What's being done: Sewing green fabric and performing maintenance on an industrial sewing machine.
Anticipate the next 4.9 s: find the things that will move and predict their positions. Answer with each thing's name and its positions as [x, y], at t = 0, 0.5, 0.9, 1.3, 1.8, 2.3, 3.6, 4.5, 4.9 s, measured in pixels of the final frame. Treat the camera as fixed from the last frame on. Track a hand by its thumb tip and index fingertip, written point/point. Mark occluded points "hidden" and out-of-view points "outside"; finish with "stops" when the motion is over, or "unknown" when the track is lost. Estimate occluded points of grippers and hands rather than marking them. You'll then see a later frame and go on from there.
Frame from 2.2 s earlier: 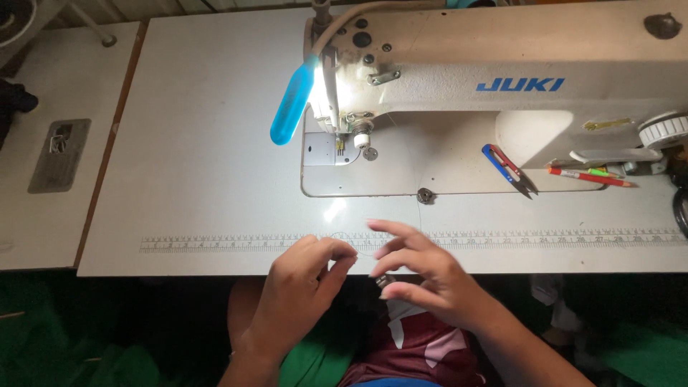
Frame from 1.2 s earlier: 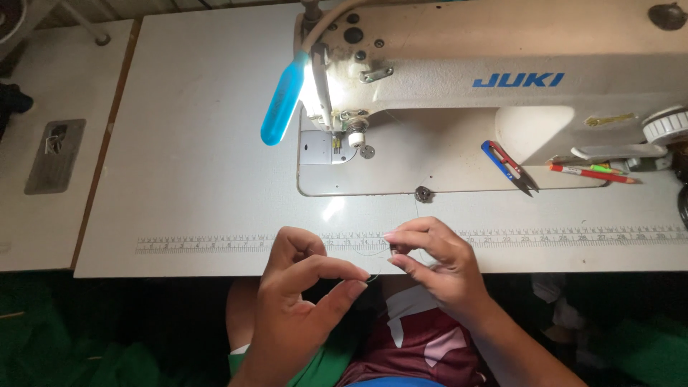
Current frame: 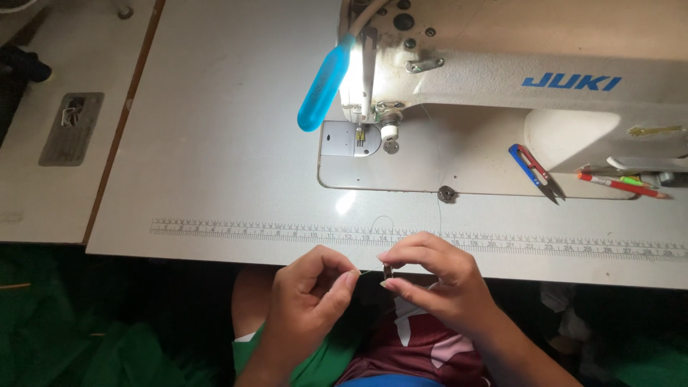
small metal bobbin: [387, 272] [389, 271] [404, 263] [409, 255] [406, 264] [427, 294] [460, 296] hidden hidden
thin green thread: [371, 271] [386, 267] [391, 261] [399, 263] [398, 256] [429, 213] hidden hidden hidden
left hand: [355, 276]/[353, 285] [383, 282]/[391, 240] [380, 266]/[381, 267] [390, 267]/[391, 270] [389, 259]/[389, 263] [409, 278]/[413, 276] [465, 296]/[454, 299] [457, 294]/[458, 288] [447, 278]/[447, 272]
right hand: [384, 285]/[381, 261] [395, 279]/[389, 264] [403, 273]/[403, 252] [408, 267]/[409, 248] [405, 277]/[410, 252] [428, 296]/[428, 276] [454, 312]/[457, 289] outside outside

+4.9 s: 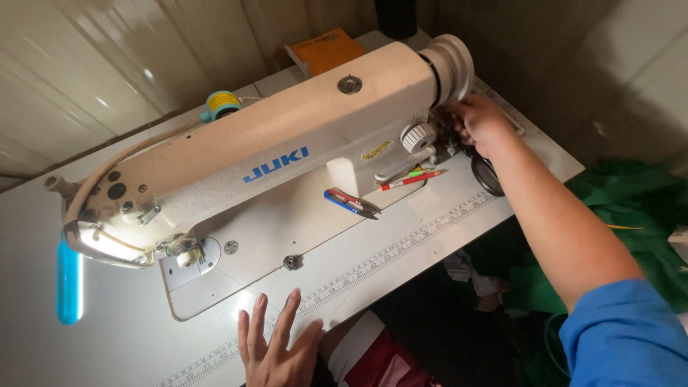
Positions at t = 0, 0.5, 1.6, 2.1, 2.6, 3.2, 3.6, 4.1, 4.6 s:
purple and black handled scissors: [484, 172] [484, 172] [484, 172] [509, 169] [509, 173] [500, 221] [433, 332] [334, 239] [332, 232]
left hand: [324, 332]/[319, 328] [322, 327]/[318, 323] [331, 324]/[329, 319] [355, 330]/[341, 312] [500, 250]/[485, 234] [507, 231]/[490, 215] outside/[442, 315] [349, 268]/[348, 248] [177, 304]/[188, 297]
right hand: [451, 106]/[453, 114] [444, 106]/[449, 116] [464, 113]/[472, 120] [470, 155]/[486, 157] [474, 156]/[482, 166] [507, 125]/[497, 149] [592, 140]/[589, 155] [580, 176]/[580, 192] [571, 187]/[570, 202]

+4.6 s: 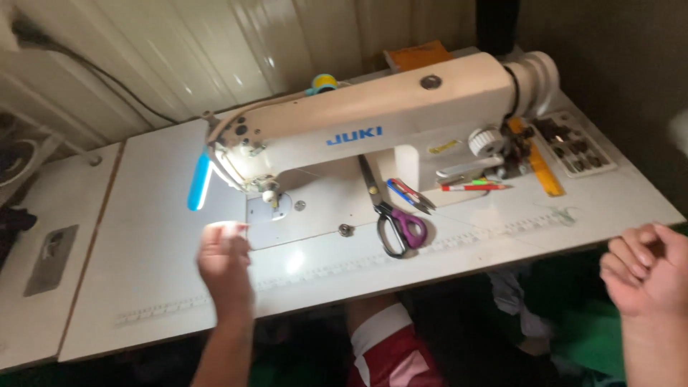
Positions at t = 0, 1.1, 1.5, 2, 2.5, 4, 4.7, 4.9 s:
left hand: [255, 228]/[263, 226] [182, 221]/[194, 219] [213, 244]/[212, 233] [215, 243]/[213, 233] [211, 245]/[214, 236] [204, 247]/[213, 242] stops
right hand: [649, 227]/[644, 242] [635, 233]/[631, 249] [633, 235]/[629, 251] [591, 174]/[587, 189] [585, 170]/[583, 186] [583, 166]/[576, 179] stops

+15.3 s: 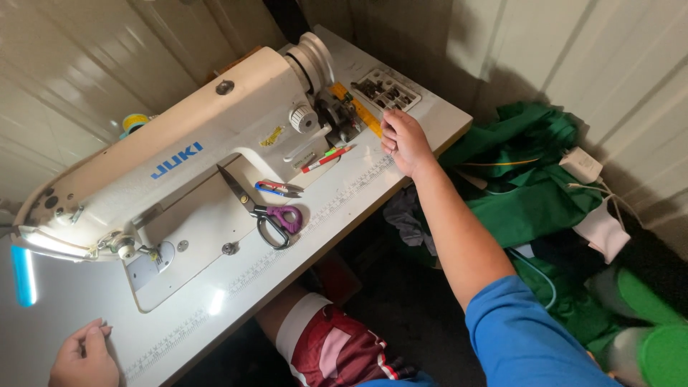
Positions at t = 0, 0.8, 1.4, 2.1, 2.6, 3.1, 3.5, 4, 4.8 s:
left hand: [92, 332]/[106, 327] [90, 332]/[103, 325] [90, 330]/[102, 325] [89, 333]/[103, 326] [89, 333]/[102, 325] [88, 333]/[102, 327] [88, 334]/[103, 328] [73, 363]/[64, 352] [279, 193]/[277, 189]

